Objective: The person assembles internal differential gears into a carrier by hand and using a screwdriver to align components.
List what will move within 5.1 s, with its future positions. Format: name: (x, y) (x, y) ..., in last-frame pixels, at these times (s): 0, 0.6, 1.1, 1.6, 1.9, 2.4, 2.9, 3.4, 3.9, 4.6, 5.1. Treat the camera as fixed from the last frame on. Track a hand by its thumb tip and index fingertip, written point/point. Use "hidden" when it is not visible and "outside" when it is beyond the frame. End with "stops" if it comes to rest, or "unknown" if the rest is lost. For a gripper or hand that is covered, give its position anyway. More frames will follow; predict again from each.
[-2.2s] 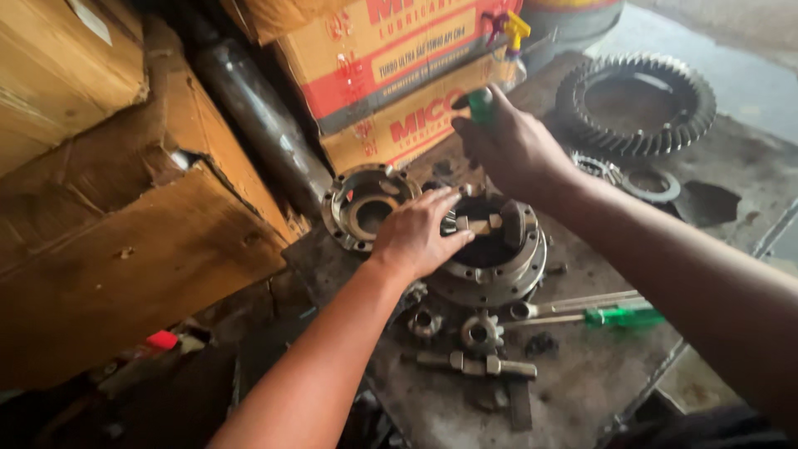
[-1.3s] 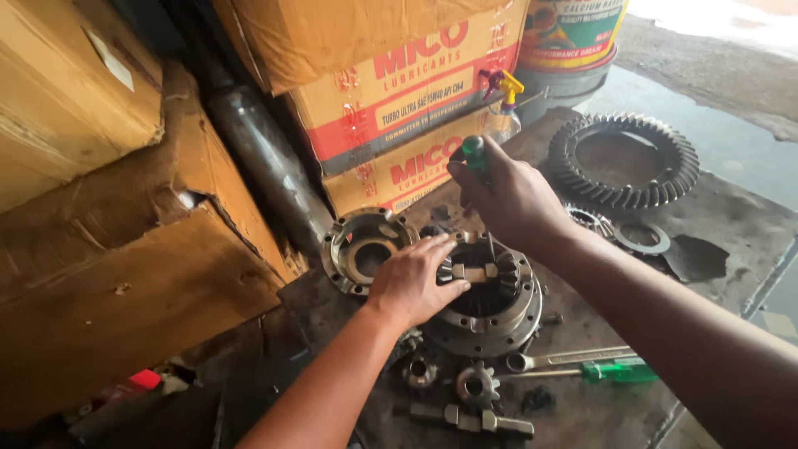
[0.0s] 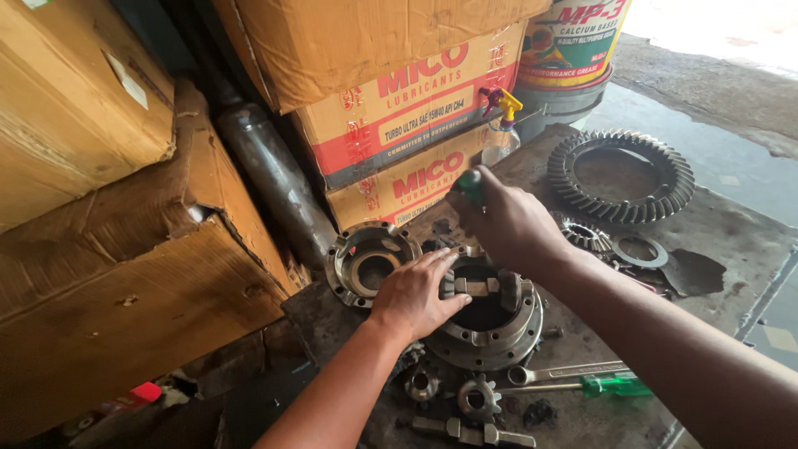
short green-handled screwdriver: (475, 210) (475, 210) (484, 204) (479, 211) (479, 199) (487, 200) (489, 199) (489, 195) (479, 207) stops
right hand: (453, 199)/(467, 194) (455, 196)/(469, 186) (461, 178)/(467, 176) (461, 190)/(467, 187) (461, 186)/(469, 183) (463, 179)/(473, 180) (462, 180)/(472, 183) (463, 175)/(473, 180) (459, 187)/(470, 185) (452, 198)/(449, 180) (465, 200)/(457, 190)

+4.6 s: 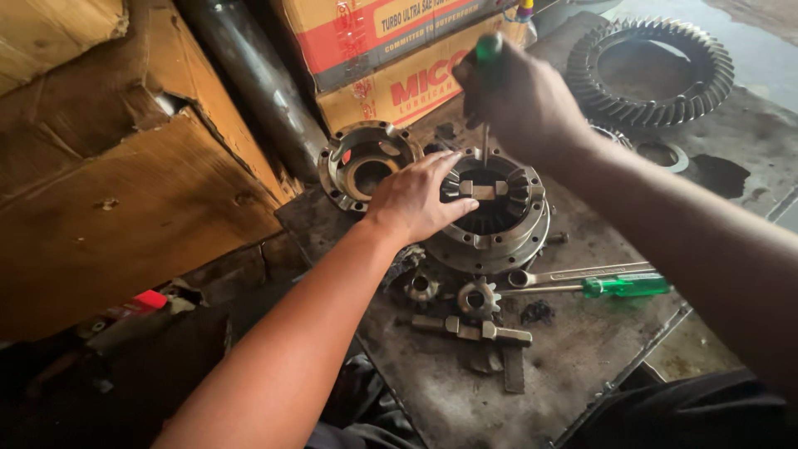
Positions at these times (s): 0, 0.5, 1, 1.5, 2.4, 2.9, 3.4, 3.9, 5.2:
short green-handled screwdriver: (487, 90) (491, 93) (480, 82) (444, 118) (418, 131) (430, 127) (443, 121) (436, 112) (433, 133)
long green-handled screwdriver: (583, 288) (583, 288) (583, 288) (583, 288) (599, 293) (683, 24) (521, 74) (507, 94) (485, 64)
left hand: (477, 204)/(460, 149) (475, 204)/(460, 149) (480, 173)/(462, 132) (468, 109)/(460, 118) (446, 114)/(432, 115) (450, 101)/(437, 98) (462, 94)/(453, 108) (458, 66)/(465, 95) (453, 100)/(452, 128)
right hand: (461, 86)/(458, 62) (477, 91)/(467, 79) (459, 69)/(466, 60) (580, 200)/(567, 180) (646, 306)/(635, 275) outside (503, 42)/(530, 25) (485, 60)/(484, 79) (453, 2)/(462, 41)

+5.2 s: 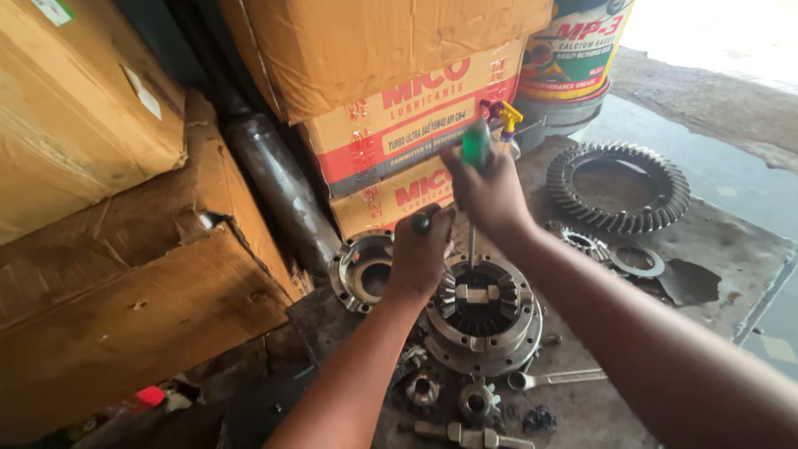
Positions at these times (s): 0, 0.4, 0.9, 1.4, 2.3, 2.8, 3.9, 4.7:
long green-handled screwdriver: (474, 197) (462, 199) (503, 206) (500, 200) (472, 199) (460, 204) (464, 201) (484, 207)
left hand: (447, 213)/(447, 236) (442, 213)/(446, 234) (445, 209)/(444, 230) (442, 202)/(439, 222) (464, 213)/(471, 215) (463, 215)/(471, 221) (459, 216)/(462, 212) (449, 213)/(453, 212)
right hand: (445, 147)/(454, 173) (426, 163)/(439, 178) (482, 172)/(484, 193) (481, 159)/(480, 179) (440, 149)/(444, 125) (377, 144)/(423, 165) (441, 131)/(437, 151) (477, 192)/(485, 176)

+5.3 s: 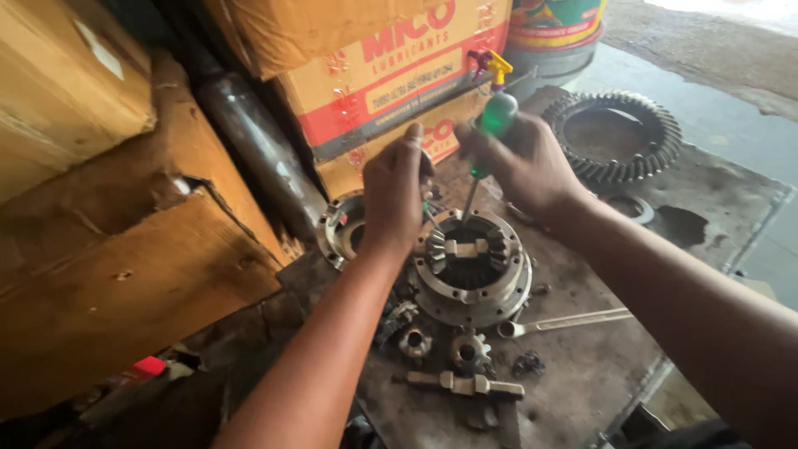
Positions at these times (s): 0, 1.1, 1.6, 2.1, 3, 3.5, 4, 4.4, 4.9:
short green-handled screwdriver: (419, 202) (418, 196) (416, 198) (416, 201) (418, 200) (416, 200) (423, 165) (451, 180) (523, 209)
long green-handled screwdriver: (480, 168) (499, 160) (492, 155) (496, 154) (491, 198) (510, 198) (525, 169) (533, 239) (589, 254)
left hand: (411, 124)/(422, 168) (421, 129)/(421, 170) (417, 132)/(422, 166) (418, 133)/(419, 172) (422, 133)/(423, 171) (417, 130)/(417, 173) (401, 58)/(416, 117) (387, 63)/(413, 115) (429, 240)/(406, 240)
right hand: (466, 121)/(465, 135) (488, 97)/(490, 123) (479, 87)/(485, 113) (461, 75)/(465, 106) (452, 134)/(460, 157) (482, 129)/(483, 150) (502, 69)/(511, 109) (464, 209)/(463, 190) (526, 215)/(540, 199)

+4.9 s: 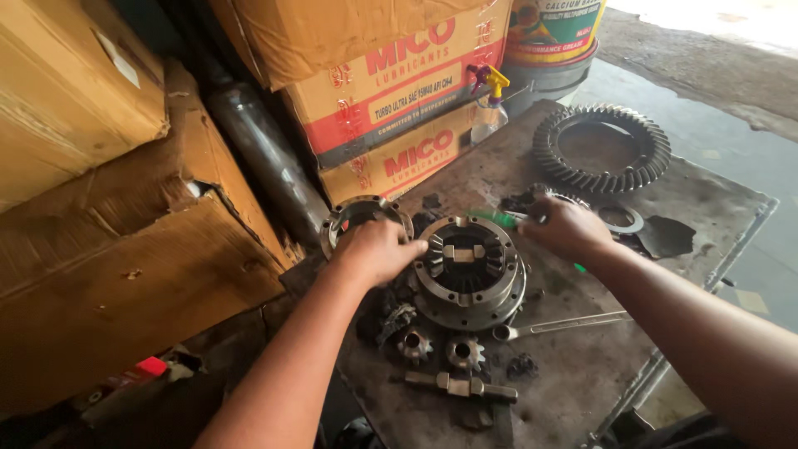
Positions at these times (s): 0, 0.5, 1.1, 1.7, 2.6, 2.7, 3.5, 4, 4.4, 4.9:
long green-handled screwdriver: (577, 264) (571, 298) stops
steel differential cross shaft: (459, 385) (459, 385) (435, 386) (468, 303) (547, 204) (544, 204) (532, 220) (465, 282) (438, 260) (471, 229)
small bevel pinion gear: (414, 345) (414, 345) (414, 345) (414, 345) (414, 345) (414, 345) (417, 348) (387, 288) (398, 264) (435, 226)
small round thrust washer: hidden hidden hidden hidden hidden hidden hidden (393, 327) (403, 294) (423, 273)
left hand: (424, 249)/(402, 249) (363, 319)/(355, 309) (373, 336)/(374, 327) (418, 378)/(396, 331) (408, 360)/(405, 329) (403, 367)/(405, 326) (419, 378)/(415, 325) (388, 276)/(398, 297) (388, 243)/(409, 264) (414, 216)/(427, 216)
right hand: (517, 227)/(530, 211) (496, 258)/(496, 257) (448, 403)/(449, 381) (470, 300)/(466, 293) (549, 186)/(543, 193) (550, 185)/(545, 192) (509, 210)/(517, 211) (470, 293)/(466, 269) (442, 283)/(451, 261) (453, 252)/(462, 216)

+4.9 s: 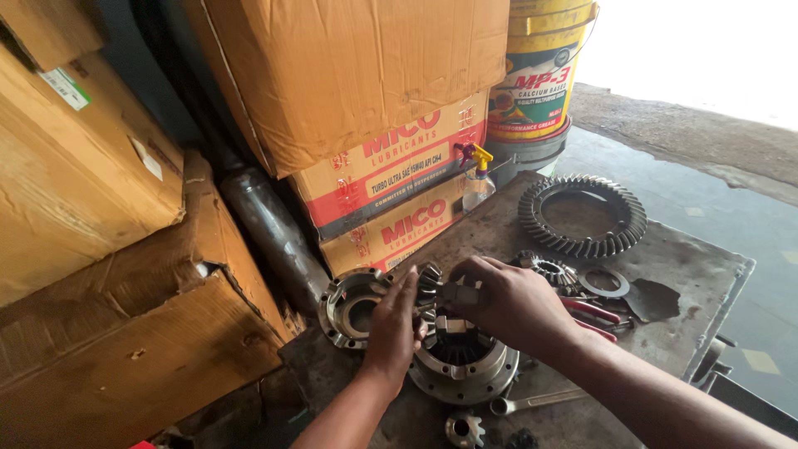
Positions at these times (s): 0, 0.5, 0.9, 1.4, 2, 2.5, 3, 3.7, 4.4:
steel differential cross shaft: (459, 294) (466, 286) (466, 288) (440, 319) (439, 315) (439, 319) (449, 295) (445, 297) (369, 266)
small bevel pinion gear: (428, 289) (433, 281) (435, 284) (410, 312) (410, 309) (411, 313) (429, 287) (416, 300) (342, 283)
small round thrust washer: (420, 329) (410, 328) (369, 315) (382, 301) (392, 308) (382, 314) hidden hidden hidden
left hand: (410, 276)/(422, 273) (409, 270)/(423, 310) (344, 253)/(380, 290) (350, 255)/(390, 279) (365, 263)/(408, 283) (369, 284)/(387, 293) (415, 269)/(437, 266) (421, 283)/(431, 290) (329, 268)/(342, 269)
right hand: (446, 311)/(454, 276) (456, 301)/(462, 269) (458, 301)/(467, 275) (432, 337)/(433, 306) (435, 331)/(435, 297) (435, 332)/(436, 301) (442, 305)/(451, 281) (436, 317)/(434, 284) (469, 432)/(463, 416)

